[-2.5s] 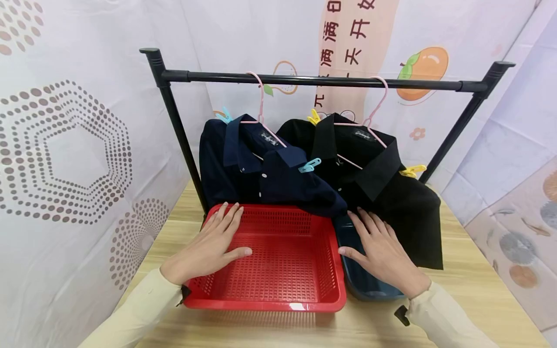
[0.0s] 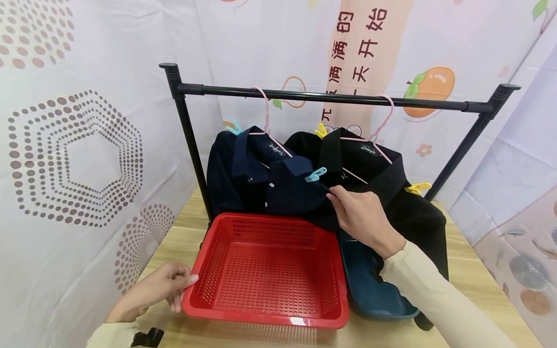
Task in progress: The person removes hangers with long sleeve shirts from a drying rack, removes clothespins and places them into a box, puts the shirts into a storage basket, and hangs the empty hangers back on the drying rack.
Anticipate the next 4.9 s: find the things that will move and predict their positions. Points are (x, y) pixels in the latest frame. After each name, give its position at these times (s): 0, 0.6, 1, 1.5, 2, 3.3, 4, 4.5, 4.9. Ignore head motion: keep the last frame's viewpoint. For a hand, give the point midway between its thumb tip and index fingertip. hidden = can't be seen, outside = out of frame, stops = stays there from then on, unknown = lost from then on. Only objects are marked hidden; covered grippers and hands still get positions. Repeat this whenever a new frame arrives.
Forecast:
navy blue shirt: (268, 188) (277, 182) (283, 188) (287, 206) (278, 212) (262, 262) (266, 258) (268, 253) (269, 253)
pink wire hanger: (266, 132) (273, 120) (284, 122) (288, 149) (280, 152) (253, 230) (258, 235) (262, 230) (263, 226)
light blue clothespin: (316, 175) (330, 161) (345, 165) (353, 191) (350, 196) (320, 265) (316, 267) (317, 261) (320, 253)
light blue clothespin: (234, 127) (229, 121) (230, 127) (227, 155) (213, 163) (186, 249) (201, 251) (211, 240) (208, 241)
right hand: (329, 199) (346, 182) (362, 188) (371, 215) (370, 222) (340, 288) (333, 288) (332, 282) (334, 277)

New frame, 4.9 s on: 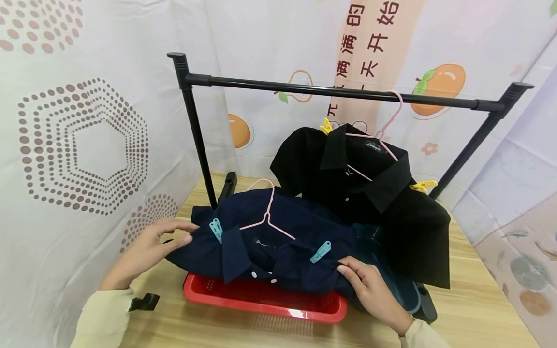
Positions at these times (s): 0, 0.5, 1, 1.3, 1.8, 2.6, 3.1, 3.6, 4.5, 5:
pink wire hanger: (266, 220) (266, 219) (261, 223) (263, 224) (264, 220) (262, 228) stops
light blue clothespin: (321, 252) (321, 252) (321, 252) (324, 248) (322, 245) (324, 248) (326, 249) (330, 246) (337, 234) (345, 237)
left hand: (187, 234) (210, 249) (209, 251) (210, 249) (209, 247) (208, 252) stops
right hand: (336, 273) (341, 265) (338, 262) (328, 254) (322, 247) (323, 249) (327, 248) (332, 245) (342, 237) (350, 240)

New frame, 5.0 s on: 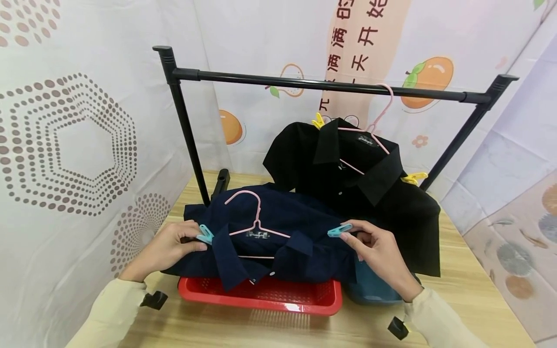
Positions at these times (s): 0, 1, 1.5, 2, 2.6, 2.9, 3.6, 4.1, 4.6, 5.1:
light blue clothespin: (339, 231) (364, 240) (377, 246) (383, 257) (382, 273) (381, 277) (371, 274) stops
right hand: (343, 234) (369, 243) (381, 249) (387, 260) (381, 275) (380, 278) (374, 268) (349, 253) (312, 250) (282, 249)

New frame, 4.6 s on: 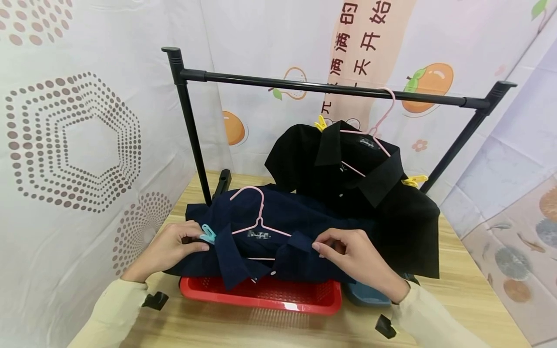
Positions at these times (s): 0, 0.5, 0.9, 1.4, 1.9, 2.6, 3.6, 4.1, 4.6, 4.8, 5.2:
navy blue shirt: (267, 241) (267, 241) (262, 246) (280, 220) (279, 224) (278, 226) (275, 231) (275, 232) (279, 228) (281, 227) (267, 214)
pink wire hanger: (259, 224) (260, 224) (259, 224) (262, 205) (262, 218) (261, 222) (261, 225) (261, 225) (260, 220) (260, 218) (261, 214)
light blue clothespin: (208, 234) (208, 234) (208, 234) (208, 234) (208, 234) (209, 232) (203, 232) (206, 236) (223, 242) (229, 240) (245, 241)
right hand: (314, 250) (285, 248) (255, 243) (222, 233) (208, 234) (197, 240) (193, 241) (196, 245) (212, 248) (218, 247) (236, 243)

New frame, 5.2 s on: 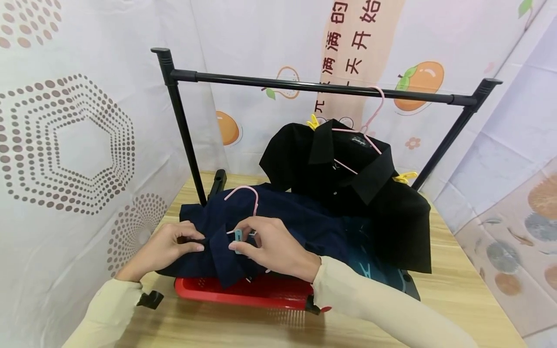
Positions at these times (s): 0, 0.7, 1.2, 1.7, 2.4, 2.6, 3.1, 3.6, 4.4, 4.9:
navy blue shirt: (261, 213) (249, 243) (258, 240) stops
pink wire hanger: (255, 213) (254, 222) stops
light blue clothespin: (238, 240) (258, 237) (268, 231) (288, 226) (307, 224) (312, 224) (324, 224) (332, 227) (349, 237) (359, 244)
right hand: (229, 241) (251, 237) (263, 229) (284, 225) (306, 222) (312, 220) (325, 221) (334, 223) (352, 233) (361, 241)

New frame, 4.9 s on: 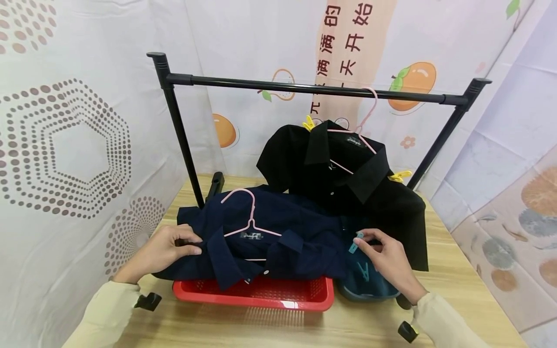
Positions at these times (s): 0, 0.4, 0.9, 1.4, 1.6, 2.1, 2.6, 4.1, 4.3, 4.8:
light blue clothespin: (356, 243) (366, 254) (371, 260) (378, 262) (379, 263) (375, 266) (376, 266) hidden hidden hidden
left hand: (197, 252) (197, 252) (197, 252) (197, 251) (196, 252) (197, 252) (196, 252) (195, 250) (197, 246) (218, 233)
right hand: (357, 240) (365, 248) (368, 257) (372, 266) (373, 270) (375, 276) (374, 272) (326, 254) (328, 253) (328, 247)

